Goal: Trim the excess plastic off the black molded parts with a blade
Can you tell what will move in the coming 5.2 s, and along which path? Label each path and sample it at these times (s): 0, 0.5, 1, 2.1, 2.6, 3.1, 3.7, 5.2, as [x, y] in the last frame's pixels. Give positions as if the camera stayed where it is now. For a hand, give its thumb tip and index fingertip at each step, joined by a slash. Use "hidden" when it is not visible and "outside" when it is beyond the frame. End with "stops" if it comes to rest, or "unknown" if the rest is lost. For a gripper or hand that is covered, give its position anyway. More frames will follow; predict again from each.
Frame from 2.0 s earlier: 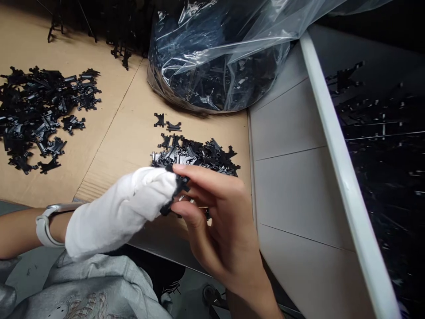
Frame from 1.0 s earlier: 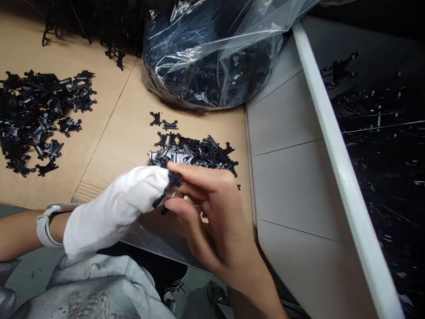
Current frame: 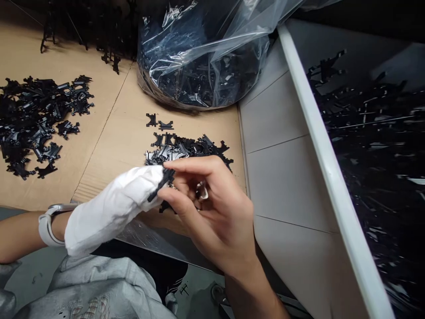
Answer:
small metal craft knife: [201, 191] [206, 187] [220, 187] [197, 168] [173, 195] [187, 172] [212, 150] [193, 181]
black molded plastic part: [163, 183] [162, 185] [169, 189] [168, 183] [162, 166] [163, 164] hidden hidden
right hand: [152, 188]/[160, 173] [169, 174]/[161, 180] [173, 178]/[183, 198] [186, 177]/[179, 153] [156, 197]/[163, 164] [180, 176]/[185, 146] [206, 155]/[215, 136] [185, 179]/[176, 144]

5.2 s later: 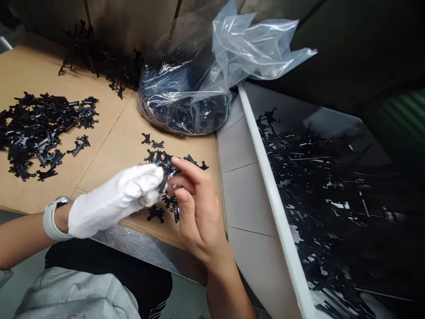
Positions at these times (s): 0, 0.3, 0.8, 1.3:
small metal craft knife: [176, 187] [172, 195] [173, 201] [172, 202]
black molded plastic part: [164, 175] [161, 187] [164, 194] [163, 195]
left hand: [167, 176]/[150, 194] [168, 183]/[150, 195] [162, 191]/[148, 203] [162, 189]/[145, 205]
right hand: [171, 185]/[165, 159] [158, 198]/[159, 162] [158, 208]/[158, 178] [159, 208]/[158, 177]

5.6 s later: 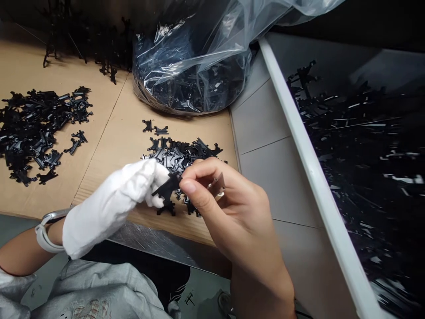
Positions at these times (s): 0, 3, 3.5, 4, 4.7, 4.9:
small metal craft knife: [216, 187] [184, 195] [197, 188] [209, 178] [201, 183] [178, 195]
black molded plastic part: [169, 187] [163, 187] [163, 192] [164, 189] [164, 174] hidden
left hand: [163, 173]/[160, 195] [163, 186]/[168, 192] unknown
right hand: [173, 176]/[184, 196] [161, 193]/[146, 171] [159, 186]/[155, 175] [173, 173]/[160, 180] [193, 184]/[168, 162] [156, 199]/[143, 183]

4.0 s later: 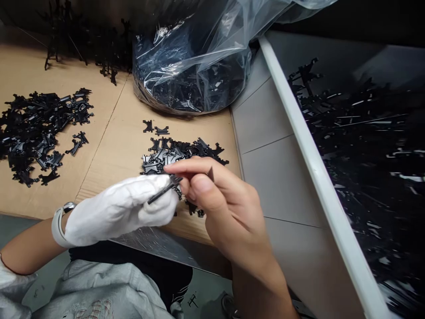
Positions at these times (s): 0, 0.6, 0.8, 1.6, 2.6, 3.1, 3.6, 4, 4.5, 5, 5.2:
small metal craft knife: [209, 177] [201, 182] [178, 194] [209, 174] [170, 173] [222, 189] [207, 184] [181, 201] [172, 192] [163, 193] [162, 192]
black molded plastic part: [165, 189] [165, 174] hidden hidden hidden hidden hidden hidden hidden hidden hidden
black molded plastic part: [74, 148] [74, 148] [74, 148] [74, 148] [74, 163] [162, 195] [149, 187] [138, 184] [146, 186] stops
left hand: [163, 181]/[168, 204] [164, 169]/[157, 187] unknown
right hand: [174, 173]/[160, 180] [193, 183]/[168, 162] [156, 199]/[144, 183] [200, 173]/[195, 164] [161, 176]/[161, 171] [174, 179]/[175, 185] [184, 183]/[162, 163] [157, 192]/[148, 153] [160, 189]/[145, 155] stops

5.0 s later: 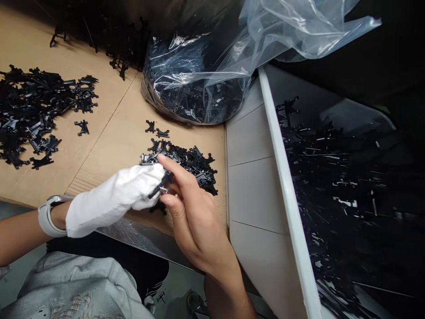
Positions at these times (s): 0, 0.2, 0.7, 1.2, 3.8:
small metal craft knife: [165, 191] [165, 190] [165, 190] [164, 189] [166, 173]
black molded plastic part: [161, 184] [160, 183] [161, 183] [160, 183] [156, 177]
left hand: [151, 192]/[173, 181] [153, 190]/[173, 181] [154, 192]/[170, 178] [156, 191]/[172, 181] [156, 164]/[138, 180]
right hand: [161, 191]/[149, 157] [163, 190]/[150, 155] [161, 188]/[148, 157] [160, 187]/[147, 156] [158, 178]/[146, 154]

